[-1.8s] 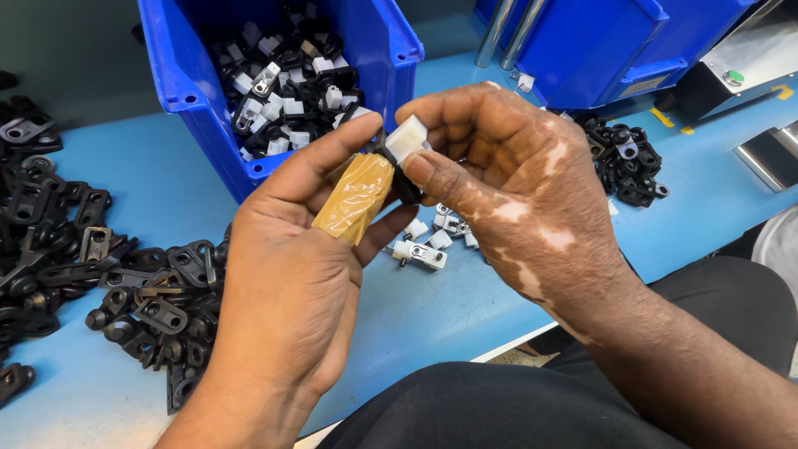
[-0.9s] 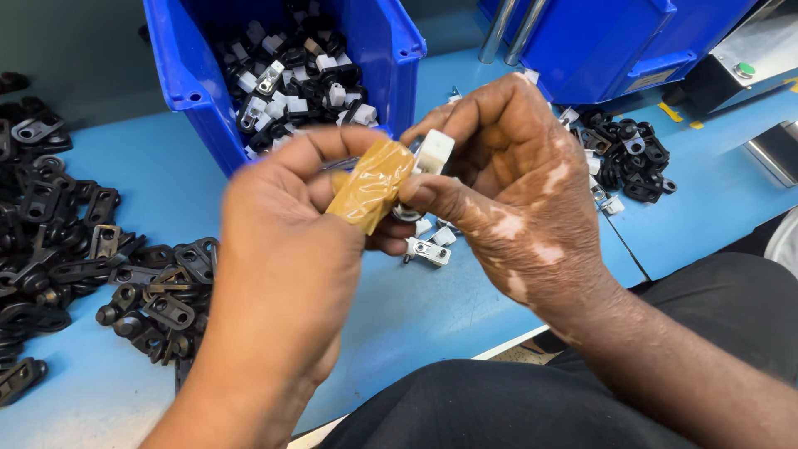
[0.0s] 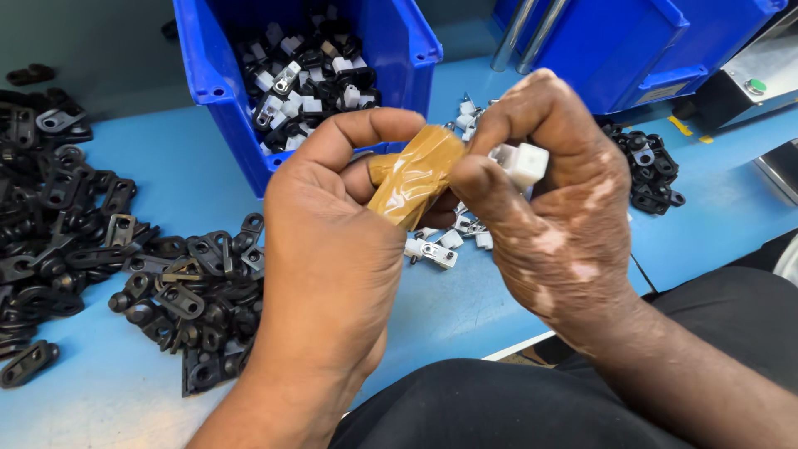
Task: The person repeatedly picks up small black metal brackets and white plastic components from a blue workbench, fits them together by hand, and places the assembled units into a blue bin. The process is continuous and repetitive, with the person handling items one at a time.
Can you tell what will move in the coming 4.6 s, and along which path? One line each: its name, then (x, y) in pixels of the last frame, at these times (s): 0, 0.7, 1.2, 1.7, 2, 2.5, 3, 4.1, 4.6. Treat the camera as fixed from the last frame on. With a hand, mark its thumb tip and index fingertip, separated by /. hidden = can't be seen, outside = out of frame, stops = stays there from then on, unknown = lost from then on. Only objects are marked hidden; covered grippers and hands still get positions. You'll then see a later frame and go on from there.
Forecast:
white plastic component with metal tab: (524, 163) (442, 186) (462, 167) (424, 139) (408, 190) (384, 56) hidden hidden hidden
black oval bracket: (499, 160) (454, 133) (450, 138) (407, 124) (405, 154) (387, 37) hidden hidden hidden
white plastic component with metal tab: hidden hidden hidden hidden hidden hidden (399, 178) (430, 179) (432, 130)
black oval bracket: hidden hidden hidden hidden hidden hidden (369, 235) (392, 179) (420, 157)
left hand: (450, 146)/(425, 111) (425, 149)/(414, 105) (385, 205)/(397, 116) (348, 206)/(355, 196) (380, 201)/(395, 181) (378, 276)/(348, 246) (342, 211)/(363, 207) (371, 198)/(402, 191) (403, 186)/(402, 115)
right hand: (438, 142)/(463, 143) (405, 228)/(457, 154) (428, 213)/(487, 139) (405, 180)/(427, 102) (398, 238)/(427, 176) (437, 157)/(451, 102) (408, 194)/(413, 180) (442, 197)/(431, 160) (436, 160)/(442, 121)

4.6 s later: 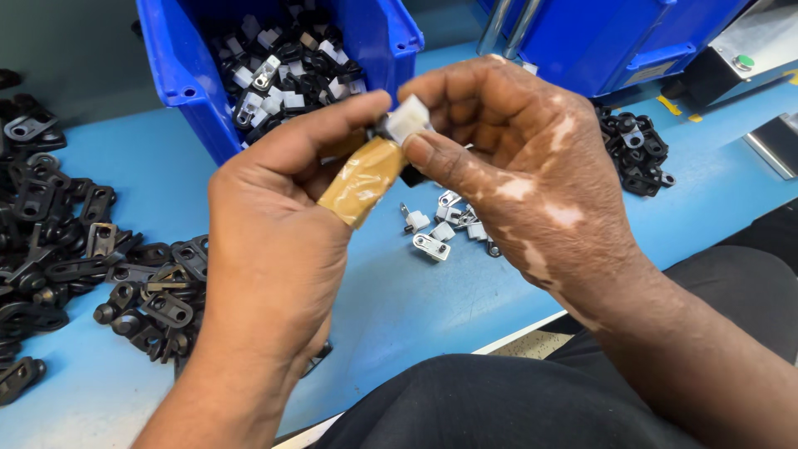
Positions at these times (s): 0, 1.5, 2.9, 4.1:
white plastic component with metal tab: (407, 121) (454, 119) (429, 181) (322, 105)
black oval bracket: (397, 150) (425, 138) (437, 116) (333, 102)
left hand: (381, 180)/(377, 107) (410, 149)/(382, 94) (413, 104)/(407, 49) (306, 233)/(299, 215)
right hand: (412, 152)/(416, 112) (431, 162)/(452, 98) (394, 224)/(445, 128) (402, 221)/(399, 201)

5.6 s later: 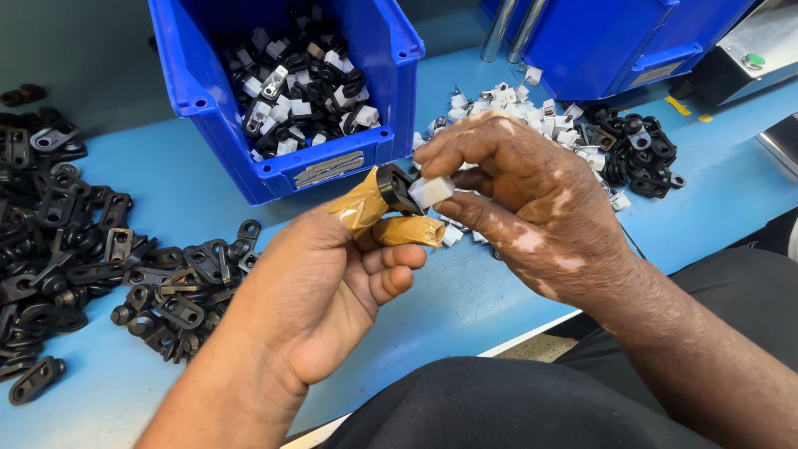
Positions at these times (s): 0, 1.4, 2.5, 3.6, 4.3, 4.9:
white plastic component with metal tab: (431, 191) (489, 128) (515, 106) (470, 167) (402, 83) hidden
black oval bracket: (397, 190) (454, 154) (454, 121) (474, 124) (370, 78) hidden
white plastic component with metal tab: hidden hidden (423, 218) (423, 218) (423, 218) (411, 237)
left hand: (367, 189)/(400, 202) (413, 173)/(413, 148) (434, 131)/(421, 85) (433, 160)/(437, 111) (316, 258)/(311, 248) (320, 257)/(308, 233)
right hand: (446, 211)/(441, 170) (475, 156)/(509, 117) (480, 125)/(479, 109) (430, 229)/(495, 141) (444, 188)/(451, 76) (409, 250)/(406, 227)

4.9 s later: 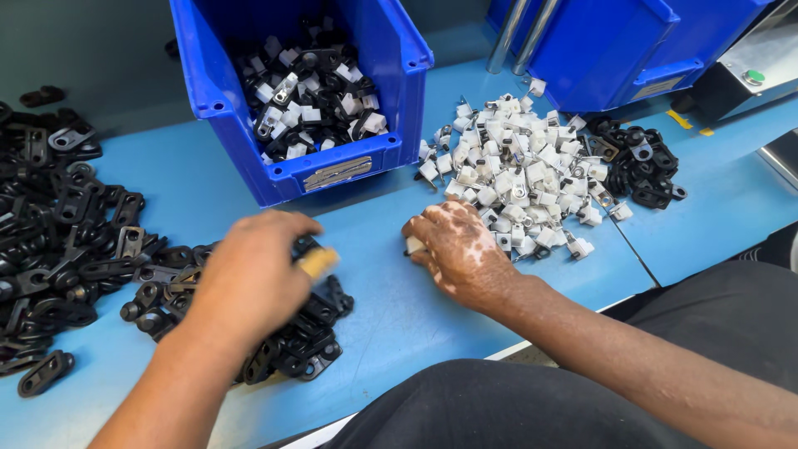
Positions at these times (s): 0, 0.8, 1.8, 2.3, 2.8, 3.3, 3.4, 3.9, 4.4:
white plastic component with metal tab: (415, 244) (453, 202) (434, 214) (431, 204) (443, 192) (433, 155) (433, 166) (457, 151) (476, 136)
black oval bracket: hidden (360, 286) (409, 229) (402, 227) (418, 203) (407, 155) (413, 179) (429, 173) (448, 162)
left hand: (326, 262)/(314, 238) (377, 309)/(376, 271) (397, 237)/(411, 217) (376, 229)/(399, 210) (391, 191)/(418, 195) (391, 211)/(398, 132) (389, 206)/(393, 156) (401, 168)/(392, 142) (431, 161)/(415, 132)
right hand: (413, 257)/(411, 234) (447, 197)/(438, 196) (425, 226)/(421, 208) (429, 220)/(426, 180) (455, 205)/(444, 171) (436, 191)/(438, 139) (433, 197)/(442, 140) (456, 189)/(488, 138) (466, 163)/(510, 110)

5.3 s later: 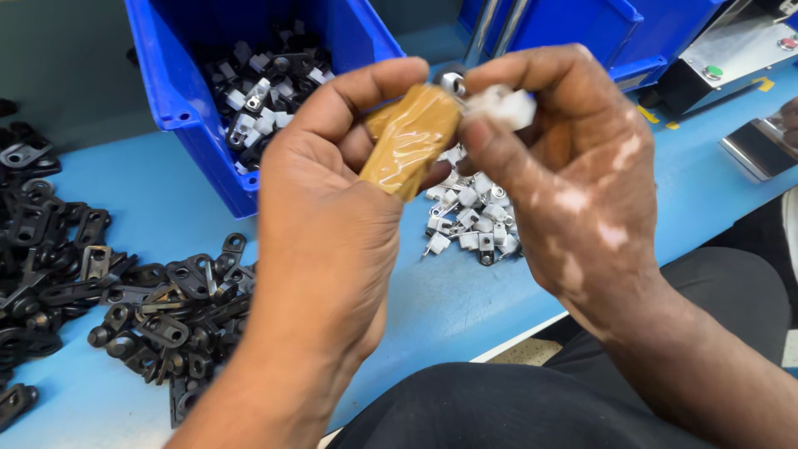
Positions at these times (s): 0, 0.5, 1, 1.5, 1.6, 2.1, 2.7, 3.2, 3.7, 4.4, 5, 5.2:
white plastic component with metal tab: (501, 109) (459, 163) (475, 155) (426, 232) (433, 209) hidden hidden hidden hidden hidden hidden hidden
black oval bracket: (450, 85) (453, 119) (470, 124) (410, 229) (419, 198) hidden hidden hidden hidden hidden hidden hidden
white plastic component with metal tab: hidden hidden hidden hidden hidden (427, 241) (402, 275) (410, 259) (410, 260) (414, 253) stops
black oval bracket: hidden hidden hidden hidden hidden (285, 258) (285, 258) (293, 223) (294, 226) (297, 213) (330, 247) (341, 262)
left hand: (426, 139)/(412, 83) (429, 147)/(418, 80) (414, 159)/(428, 107) (389, 233)/(397, 209) (340, 265)/(334, 254) (239, 263)/(235, 242) (292, 265)/(267, 226) (319, 278)/(311, 240) (313, 278)/(303, 251) (295, 249)/(298, 238) (307, 267)/(324, 261) (309, 288)/(332, 277)
right hand: (447, 109)/(465, 68) (435, 195)/(480, 141) (425, 219)/(498, 132) (398, 267)/(417, 214) (412, 260)/(419, 196) (429, 258)/(419, 216) (409, 281)/(389, 266) (417, 267)/(399, 245) (413, 268)/(398, 248) (413, 261)/(403, 239) (407, 259)/(397, 237) (406, 260)/(398, 238)

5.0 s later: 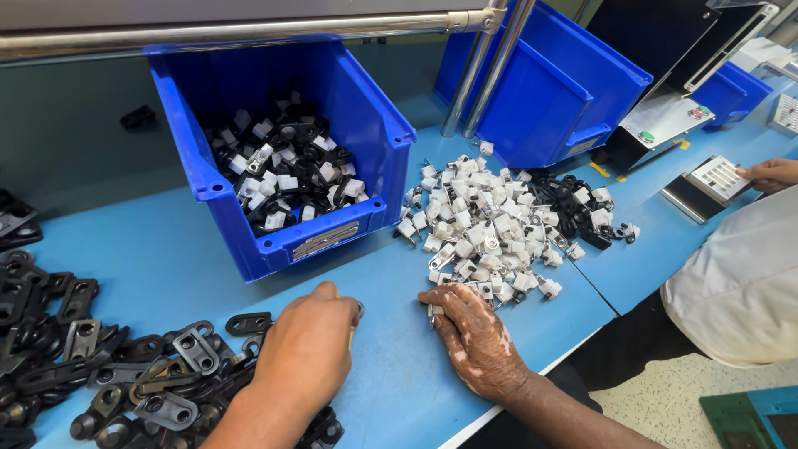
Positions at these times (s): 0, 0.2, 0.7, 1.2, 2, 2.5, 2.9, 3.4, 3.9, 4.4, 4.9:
white plastic component with metal tab: (434, 312) (434, 313) (435, 319) (436, 319) (428, 307) (417, 304) (420, 304) (434, 317) (446, 305) (459, 283) (456, 239)
black oval bracket: (357, 309) (367, 324) (390, 353) (408, 354) (403, 356) (405, 333) (399, 320) (406, 317) (414, 309) (428, 278) (448, 265)
left hand: (338, 332)/(352, 324) (339, 353)/(360, 340) (365, 367)/(397, 341) (378, 355)/(398, 326) (384, 339)/(395, 325) (374, 342)/(394, 314) (372, 310)/(396, 324) (383, 321)/(410, 324) (396, 307)/(419, 316) (409, 291)/(441, 273) (434, 280)/(442, 225)
right hand: (434, 319)/(422, 297) (433, 320)/(423, 298) (437, 329)/(425, 304) (439, 327)/(427, 301) (426, 327)/(425, 299) (420, 319)/(409, 298) (424, 317)/(420, 289) (445, 332)/(432, 308) (456, 315)/(444, 289) (473, 297)/(460, 265) (460, 255)/(456, 222)

